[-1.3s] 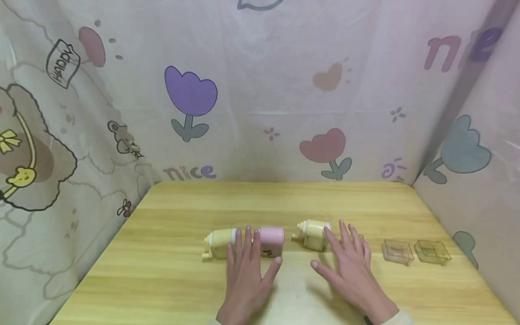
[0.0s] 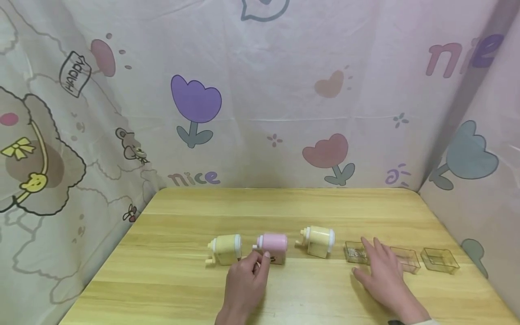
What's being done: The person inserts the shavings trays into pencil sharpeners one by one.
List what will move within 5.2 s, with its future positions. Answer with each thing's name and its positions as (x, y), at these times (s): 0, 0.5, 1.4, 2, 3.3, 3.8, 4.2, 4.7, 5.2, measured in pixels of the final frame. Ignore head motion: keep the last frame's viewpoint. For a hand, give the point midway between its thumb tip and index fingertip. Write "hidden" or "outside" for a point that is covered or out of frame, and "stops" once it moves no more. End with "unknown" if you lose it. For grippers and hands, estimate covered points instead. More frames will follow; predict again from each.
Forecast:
yellow pencil sharpener: (226, 248) (226, 248) (226, 248) (226, 248) (226, 248) (226, 248) (226, 248) (229, 250) (253, 269)
clear shavings tray with printed picture: (357, 253) (357, 253) (355, 257) (353, 259) (329, 270) stops
left hand: (263, 265) (263, 266) (263, 267) (263, 268) (260, 265) (236, 244) (228, 244) (231, 255) (255, 273)
right hand: (355, 256) (356, 259) (359, 259) (356, 264) (332, 272) (329, 274) stops

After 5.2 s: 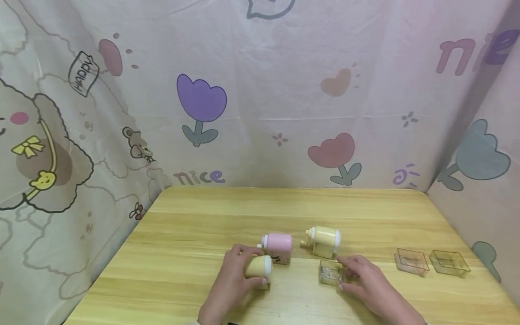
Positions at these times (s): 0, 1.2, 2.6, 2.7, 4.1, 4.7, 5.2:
yellow pencil sharpener: (258, 269) (274, 272) stops
clear shavings tray with printed picture: (331, 273) (329, 274) (302, 275) (300, 274) (299, 275) (296, 279) (295, 280)
left hand: (260, 273) (273, 274) stops
right hand: (334, 277) (332, 278) (303, 279) (301, 278) (300, 279) (295, 283) (294, 283)

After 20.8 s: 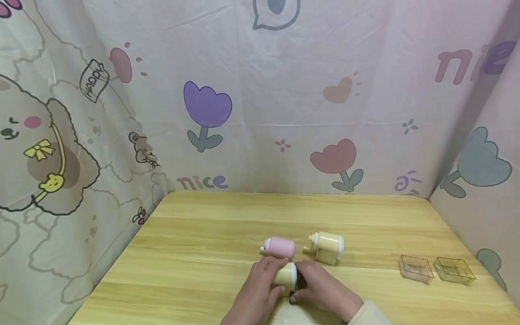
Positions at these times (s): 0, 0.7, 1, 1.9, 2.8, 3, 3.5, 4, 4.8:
yellow pencil sharpener: (283, 277) (283, 277) (282, 276) (283, 276) (282, 277) (282, 276) (263, 276) (242, 257) (239, 258)
clear shavings tray with printed picture: (294, 290) (293, 290) (293, 290) (292, 290) (291, 291) (291, 291) (272, 290) (250, 268) hidden
left hand: (281, 277) (282, 278) (281, 278) (281, 278) (281, 280) (280, 281) (261, 279) (237, 259) (256, 254)
right hand: (283, 291) (282, 292) (281, 291) (280, 292) (279, 291) (279, 293) (295, 292) (319, 291) (384, 261)

